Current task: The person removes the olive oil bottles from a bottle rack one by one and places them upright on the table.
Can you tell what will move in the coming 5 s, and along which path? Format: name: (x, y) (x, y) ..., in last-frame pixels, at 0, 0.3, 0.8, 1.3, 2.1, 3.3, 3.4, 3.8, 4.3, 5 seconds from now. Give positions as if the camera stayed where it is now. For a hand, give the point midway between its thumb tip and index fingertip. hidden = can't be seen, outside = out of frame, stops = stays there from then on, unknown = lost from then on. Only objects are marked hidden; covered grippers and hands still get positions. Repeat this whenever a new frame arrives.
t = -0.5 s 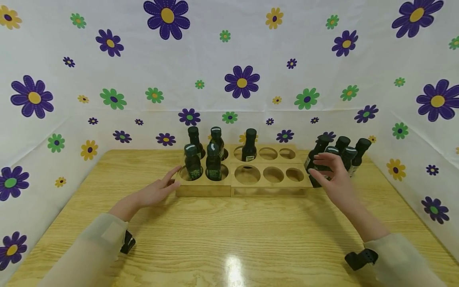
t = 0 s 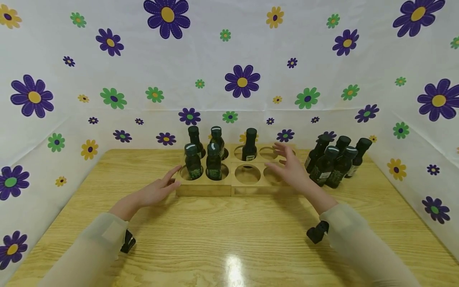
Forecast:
dark green olive oil bottle with white label: (250, 147) (250, 147) (250, 147) (250, 146) (251, 141) (308, 151) (315, 154) (344, 164) (364, 174) (364, 172)
right hand: (271, 152) (261, 147) (253, 145) (250, 148) (251, 142) (304, 155) (311, 157) (337, 166) (359, 174) (359, 171)

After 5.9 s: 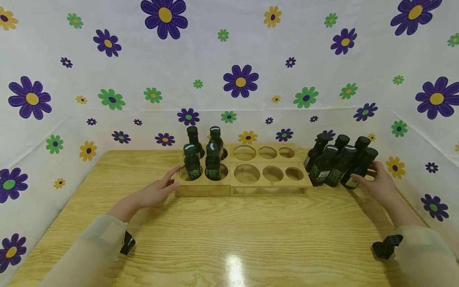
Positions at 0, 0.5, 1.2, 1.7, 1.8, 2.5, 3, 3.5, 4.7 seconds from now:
dark olive oil bottle with green label: (212, 163) (212, 163) (212, 163) (212, 163) (212, 163) (212, 163) (212, 162) (215, 157) (297, 154)
right hand: (356, 166) (365, 170) (289, 166) (241, 162) (235, 161) (216, 160) (213, 159) (217, 154) (298, 152)

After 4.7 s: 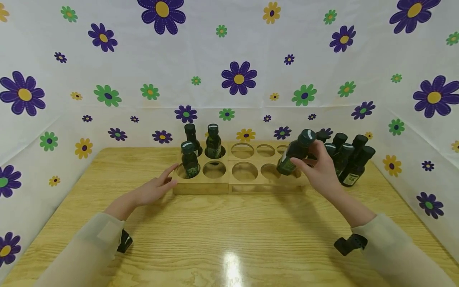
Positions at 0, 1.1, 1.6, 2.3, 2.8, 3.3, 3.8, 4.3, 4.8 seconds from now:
dark olive oil bottle with green label: (296, 152) (348, 180) (331, 181) (327, 176) stops
right hand: (296, 150) (348, 177) (333, 177) (330, 172) (336, 171) (327, 173) (265, 163) (231, 146) (218, 140)

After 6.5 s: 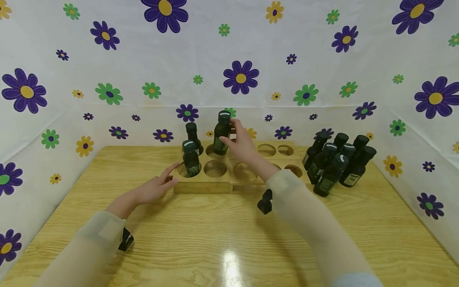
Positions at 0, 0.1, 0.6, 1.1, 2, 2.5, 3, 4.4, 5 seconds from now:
dark olive oil bottle with green label: (222, 133) (226, 133) (251, 136) (287, 151) (346, 179) (359, 181) (351, 178) (348, 175) (348, 175)
right hand: (226, 128) (229, 128) (254, 132) (289, 148) (345, 176) (360, 175) (352, 172) (353, 169) (267, 165)

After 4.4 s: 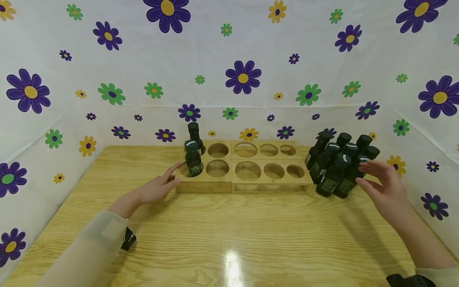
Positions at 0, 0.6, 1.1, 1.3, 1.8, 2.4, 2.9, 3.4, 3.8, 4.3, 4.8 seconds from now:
dark olive oil bottle with green label: (193, 159) (193, 159) (193, 159) (193, 159) (193, 158) (194, 158) (200, 147) (232, 145) (266, 157) (315, 182) (359, 189)
right hand: (357, 169) (269, 165) (217, 162) (205, 157) (195, 155) (196, 156) (203, 144) (233, 142) (267, 154) (315, 178) (357, 182)

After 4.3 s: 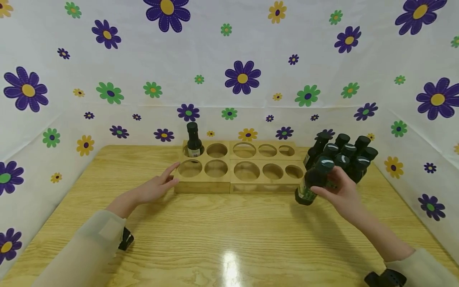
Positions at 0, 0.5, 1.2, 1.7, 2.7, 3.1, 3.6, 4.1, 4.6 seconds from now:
dark olive oil bottle with green label: (313, 183) (357, 190) (372, 185) (370, 180) stops
right hand: (314, 178) (355, 183) (371, 178) (369, 174) (371, 175) (321, 167) (255, 156) (217, 142) (200, 137)

